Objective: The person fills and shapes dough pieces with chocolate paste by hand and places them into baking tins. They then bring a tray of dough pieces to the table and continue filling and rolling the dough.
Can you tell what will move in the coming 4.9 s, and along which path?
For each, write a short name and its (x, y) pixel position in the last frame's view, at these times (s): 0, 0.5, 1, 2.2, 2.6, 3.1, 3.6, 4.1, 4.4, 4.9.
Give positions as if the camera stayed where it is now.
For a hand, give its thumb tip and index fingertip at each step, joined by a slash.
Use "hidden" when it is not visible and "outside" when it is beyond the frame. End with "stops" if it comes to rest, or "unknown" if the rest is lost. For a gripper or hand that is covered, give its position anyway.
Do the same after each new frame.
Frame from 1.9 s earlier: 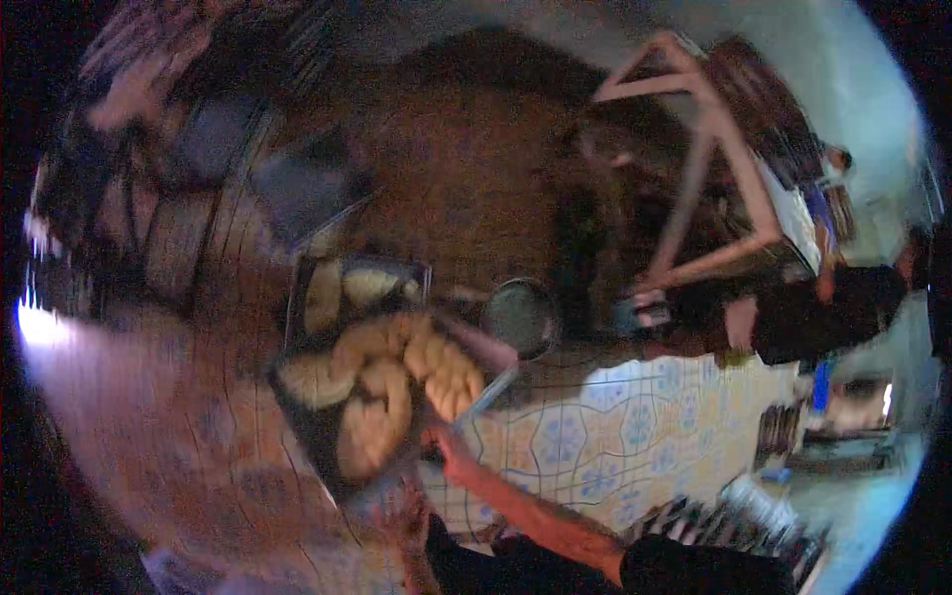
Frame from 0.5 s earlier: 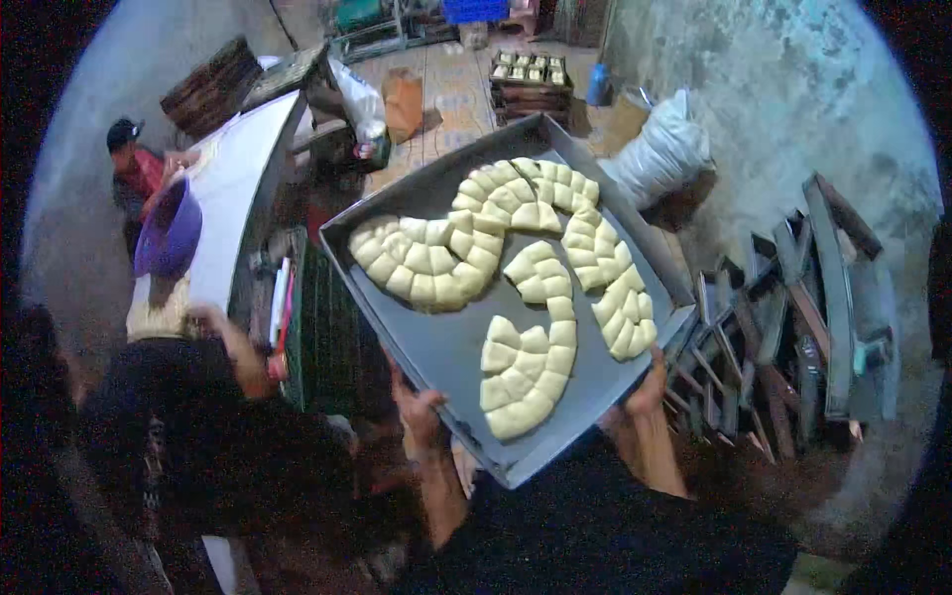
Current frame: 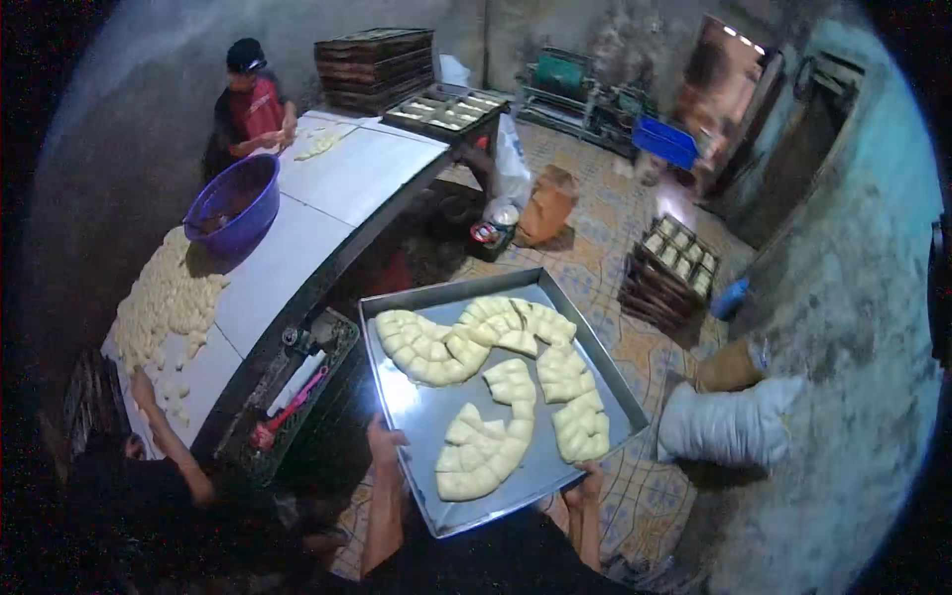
large square metal tray: (495, 394) (510, 414) (475, 383) (459, 372) stops
small dough piece: hidden hidden hidden (502, 310) (490, 401) (499, 415) (317, 402) (432, 398) (456, 416) (478, 422)
left hand: (397, 431)/(386, 400) (438, 490)/(404, 458) (438, 457)/(407, 441) (511, 382)/(481, 364) (474, 387)/(480, 372) (491, 411)/(486, 407) (307, 391)/(308, 395) (379, 419)/(395, 399) (456, 423)/(451, 411) (472, 416)/(468, 418)
right hand: (573, 460)/(571, 438) (609, 436)/(603, 416) (543, 412)/(538, 404) (500, 303)/(498, 298) (508, 387)/(494, 375) (495, 405)/(480, 402) (481, 410)/(443, 376) (448, 394)/(434, 395) (473, 411)/(462, 407) (474, 415)/(461, 408)

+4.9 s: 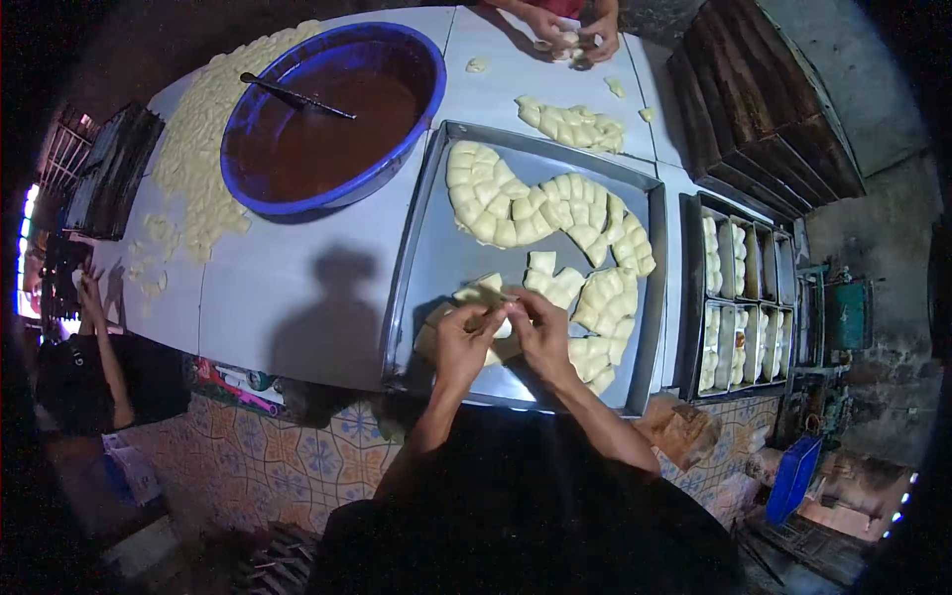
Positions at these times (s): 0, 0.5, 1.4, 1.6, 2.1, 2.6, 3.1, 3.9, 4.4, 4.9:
small dough piece: (501, 320) (448, 261) stops
small dough piece: hidden hidden (507, 316) (502, 315) (419, 143) (449, 204) (500, 294) (450, 241) stops
small dough piece: hidden hidden hidden hidden hidden hidden hidden hidden (476, 295) (496, 320)
left hand: (501, 309)/(493, 307) (455, 309)/(433, 271) (505, 310)/(492, 268) (501, 312)/(495, 298) (345, 131)/(406, 129) (376, 148)/(435, 175) (493, 300)/(488, 283) (431, 298)/(417, 281) (508, 367)/(501, 335) (462, 281)/(507, 274)
right hand: (504, 311)/(500, 289) (470, 273)/(462, 247) (511, 317)/(504, 295) (514, 292)/(501, 278) (521, 294)/(510, 216) (503, 246)/(488, 224) (510, 289)/(503, 270) (458, 251)/(446, 226) (482, 298)/(470, 275) (512, 329)/(509, 281)

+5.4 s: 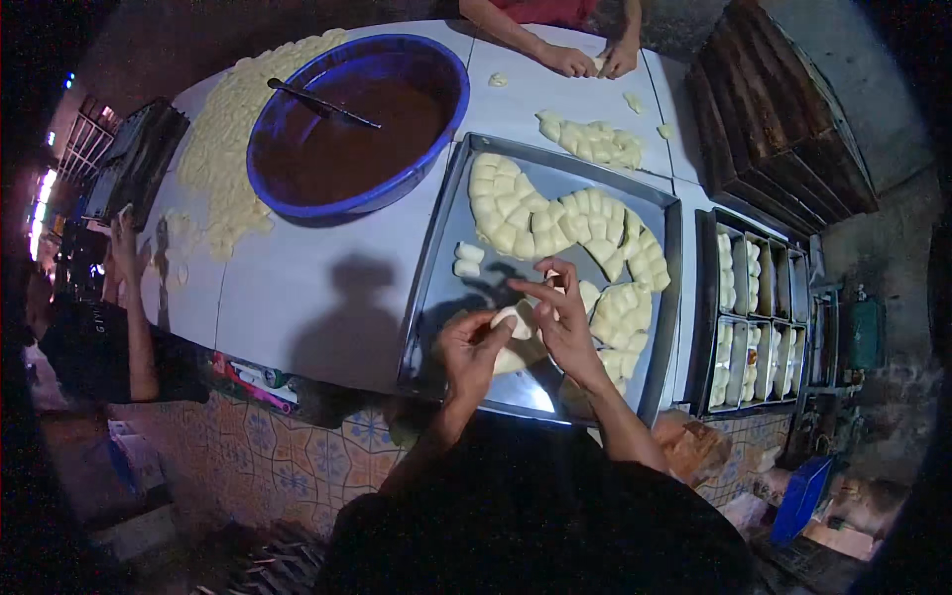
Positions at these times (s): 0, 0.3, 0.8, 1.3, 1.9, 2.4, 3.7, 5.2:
small dough piece: (512, 321) (544, 283) (398, 173) (474, 270) (516, 329) (515, 332) (492, 274) (492, 274)
small dough piece: hidden hidden hidden hidden hidden hidden (513, 329) (482, 239)
left hand: (511, 316)/(514, 314) (414, 283)/(513, 267) (406, 109)/(414, 159) (451, 266)/(464, 253) (502, 337)/(509, 310) (508, 324)/(503, 315) (502, 298)/(520, 278) (467, 236)/(478, 225)
right hand: (523, 308)/(511, 287) (523, 318)/(517, 253) (514, 277)/(525, 228) (492, 276)/(487, 265) (523, 327)/(519, 313) (516, 319)/(512, 309) (532, 334)/(535, 297) (507, 266)/(504, 252)

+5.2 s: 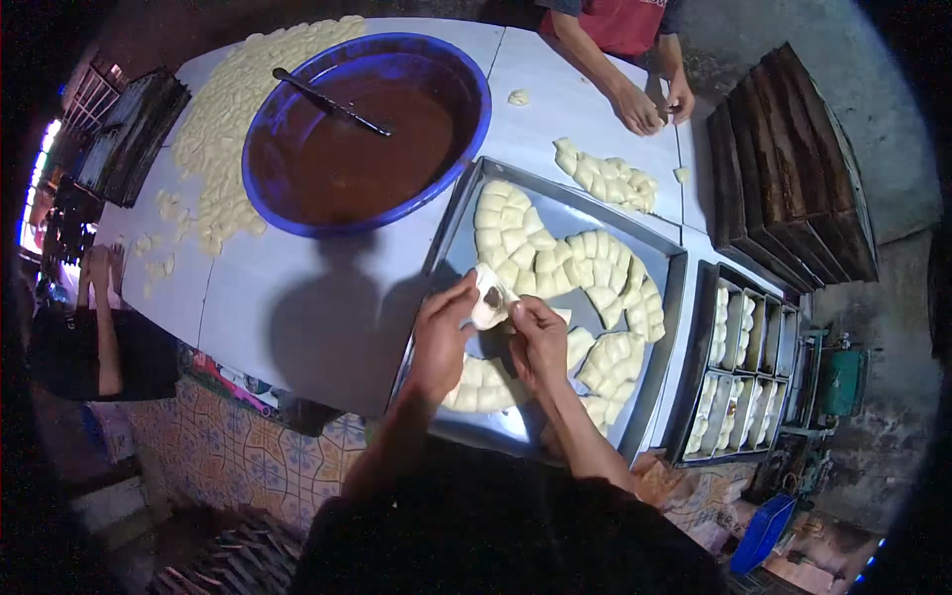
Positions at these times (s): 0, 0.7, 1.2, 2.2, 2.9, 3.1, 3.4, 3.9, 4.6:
small dough piece: (463, 305) (463, 305) (463, 305) (473, 296) (782, 335) (760, 333) (784, 375) hidden hidden
small dough piece: (469, 289) (469, 289) (469, 289) (477, 289) (782, 334) (760, 333) (785, 372) hidden hidden
small dough piece: (491, 314) (491, 314) (491, 314) (475, 303) (781, 337) (762, 334) (787, 364) hidden hidden
small dough piece: (491, 297) (506, 375) (501, 300) (491, 302) (785, 337) (764, 334) (788, 360) hidden hidden
small dough piece: hidden hidden hidden hidden hidden hidden hidden (553, 328) (507, 381)
left hand: (472, 283)/(484, 268) (513, 367)/(506, 360) (463, 328)/(448, 288) (411, 295)/(387, 264) (558, 401)/(558, 392) (519, 411)/(516, 400) (484, 401)/(481, 381) (552, 401)/(551, 355) (505, 348)/(506, 305)
right hand: (509, 313)/(506, 297) (515, 353)/(514, 344) (498, 312)/(492, 292) (458, 294)/(455, 279) (778, 331)/(769, 325) (753, 337)/(759, 323) (711, 363)/(715, 342) (565, 310)/(567, 294) (511, 374)/(511, 348)

